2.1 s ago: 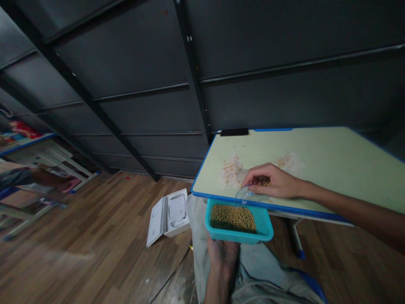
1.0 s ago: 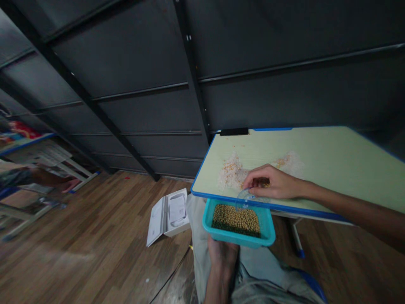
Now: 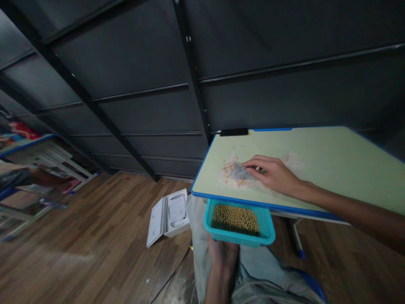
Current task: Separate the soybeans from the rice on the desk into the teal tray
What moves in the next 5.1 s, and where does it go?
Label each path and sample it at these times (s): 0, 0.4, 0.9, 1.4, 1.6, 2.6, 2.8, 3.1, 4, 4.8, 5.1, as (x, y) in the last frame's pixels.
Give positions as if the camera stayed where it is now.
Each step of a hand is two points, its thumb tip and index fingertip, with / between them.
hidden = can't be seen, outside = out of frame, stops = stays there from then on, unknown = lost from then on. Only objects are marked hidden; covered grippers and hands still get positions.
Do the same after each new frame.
clear plastic protractor: (244, 172) (242, 180) (242, 189) (242, 182) (243, 176) (242, 182) (242, 184) (242, 188) (242, 190) stops
right hand: (249, 170)/(241, 168) (246, 176)/(237, 174) (246, 183)/(238, 183) (246, 179)/(238, 178) (247, 173)/(241, 173) (246, 177)/(238, 177) (246, 179)/(237, 179) (246, 182)/(238, 182) (245, 184)/(237, 185) stops

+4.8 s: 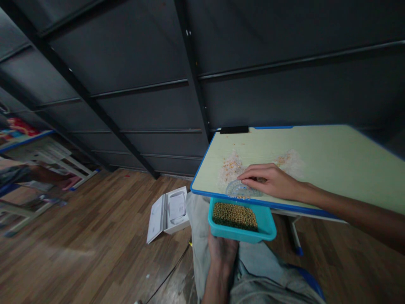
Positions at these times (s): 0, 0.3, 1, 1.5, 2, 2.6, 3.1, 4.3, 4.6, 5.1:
clear plastic protractor: (242, 189) (242, 190) (241, 183) (247, 166) (263, 150) (285, 142) (277, 153) (258, 166) (251, 167) (259, 160)
right hand: (245, 182)/(238, 182) (245, 185)/(238, 185) (245, 178)/(237, 177) (253, 162)/(247, 161) (265, 145)/(260, 144) (287, 136)/(284, 136) (276, 148)/(274, 149) (257, 161)/(256, 161) (252, 163)/(249, 163) (260, 154)/(256, 155)

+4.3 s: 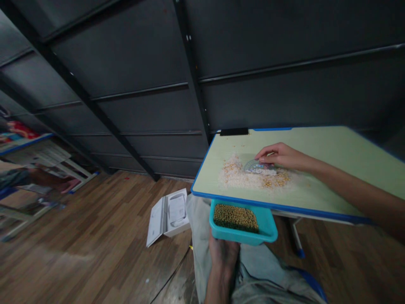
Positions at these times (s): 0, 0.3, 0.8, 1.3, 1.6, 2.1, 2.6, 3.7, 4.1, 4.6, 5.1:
clear plastic protractor: (258, 167) (251, 168) (259, 161) (256, 164) (254, 165) (251, 174) (246, 187) (247, 175) (246, 176) (246, 177) (245, 181)
right hand: (257, 162)/(256, 163) (252, 164)/(249, 164) (260, 155)/(256, 156) (256, 160)/(254, 160) (255, 161)/(252, 162) (250, 167)/(246, 168) (248, 181)/(241, 181) (249, 169)/(244, 169) (248, 171)/(244, 172) (248, 171)/(243, 171) (246, 175)/(241, 175)

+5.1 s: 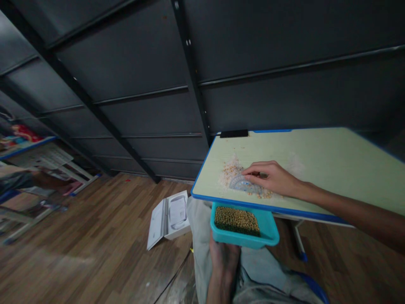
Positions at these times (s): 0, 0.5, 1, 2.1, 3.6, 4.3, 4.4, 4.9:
clear plastic protractor: (246, 184) (244, 189) (244, 189) (245, 184) (244, 193) (245, 175) (245, 175) (244, 182)
right hand: (246, 178)/(241, 178) (245, 182)/(240, 182) (245, 183)/(240, 182) (246, 178)/(240, 178) (244, 187)/(238, 186) (249, 171)/(242, 170) (249, 172)/(242, 171) (247, 176)/(240, 175)

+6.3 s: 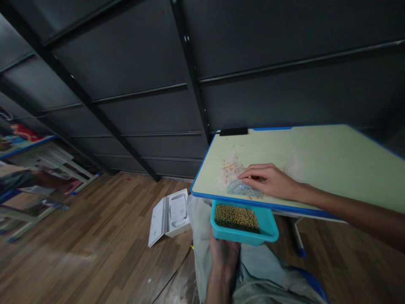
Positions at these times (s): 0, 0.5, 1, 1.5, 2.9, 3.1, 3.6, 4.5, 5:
clear plastic protractor: (244, 188) (244, 192) (243, 182) (245, 171) (251, 185) (251, 186) (251, 190) (250, 193) (249, 189)
right hand: (244, 181)/(238, 181) (244, 186)/(238, 185) (245, 179)/(237, 176) (250, 169)/(241, 166) (251, 179)/(243, 179) (250, 180)/(243, 180) (248, 183)/(242, 182) (247, 186)/(240, 185) (248, 182)/(241, 182)

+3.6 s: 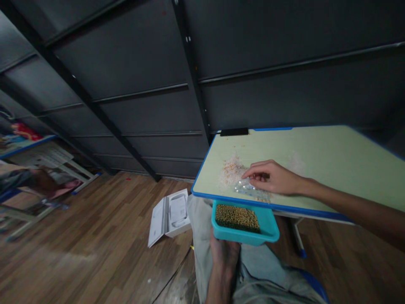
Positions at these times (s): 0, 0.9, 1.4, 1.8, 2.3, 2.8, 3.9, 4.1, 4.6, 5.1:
clear plastic protractor: (251, 189) (250, 193) (250, 189) (251, 192) (251, 191) (252, 193) (252, 195) (253, 197) (249, 177) (249, 176)
right hand: (249, 182)/(242, 181) (248, 185)/(241, 184) (249, 182)/(242, 181) (248, 186)/(242, 185) (249, 183)/(243, 183) (249, 186)/(243, 185) (250, 188)/(244, 187) (251, 192)/(245, 190) (251, 173)/(244, 172) (252, 171)/(245, 170)

